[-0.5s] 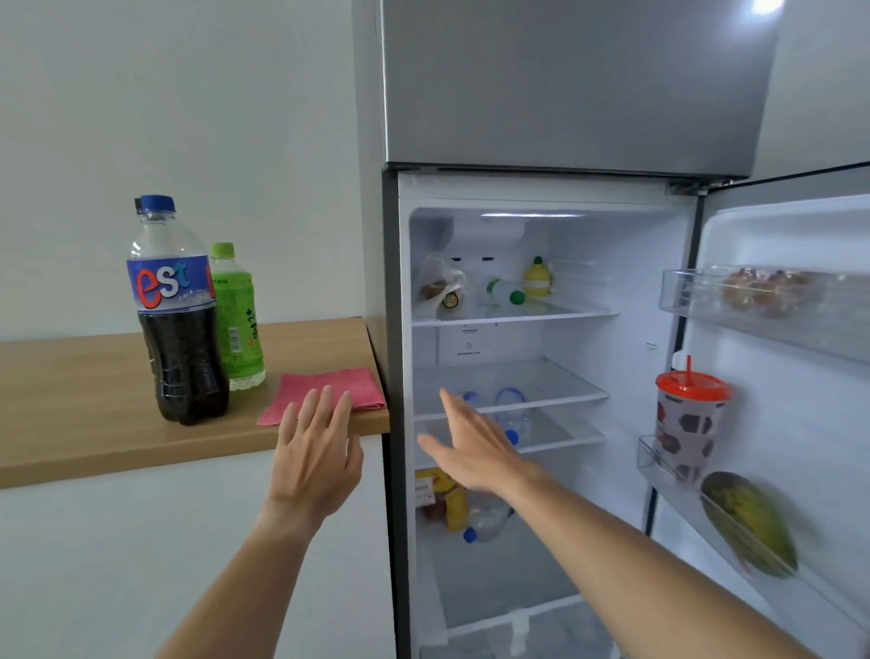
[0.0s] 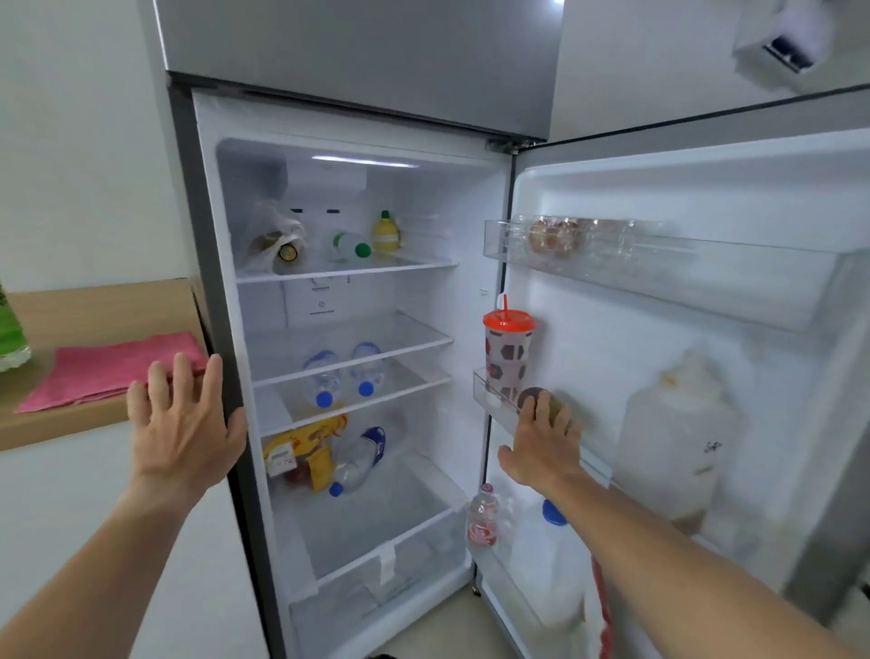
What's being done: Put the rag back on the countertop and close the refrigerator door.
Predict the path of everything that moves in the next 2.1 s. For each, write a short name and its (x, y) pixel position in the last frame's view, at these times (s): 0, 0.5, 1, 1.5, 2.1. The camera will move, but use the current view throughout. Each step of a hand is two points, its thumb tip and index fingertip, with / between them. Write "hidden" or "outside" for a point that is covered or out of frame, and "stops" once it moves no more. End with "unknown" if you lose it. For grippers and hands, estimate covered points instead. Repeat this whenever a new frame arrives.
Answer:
lower refrigerator door: (666, 380) (649, 384) (578, 368) (431, 364) (381, 353)
left hand: (241, 418)/(209, 376) (236, 426)/(211, 368) (220, 411)/(208, 358) (67, 431)/(63, 401) (99, 396)/(78, 377)
right hand: (503, 442)/(536, 395) (483, 445)/(521, 409) (361, 416)/(404, 387) (179, 407)/(221, 340) (208, 375)/(241, 305)

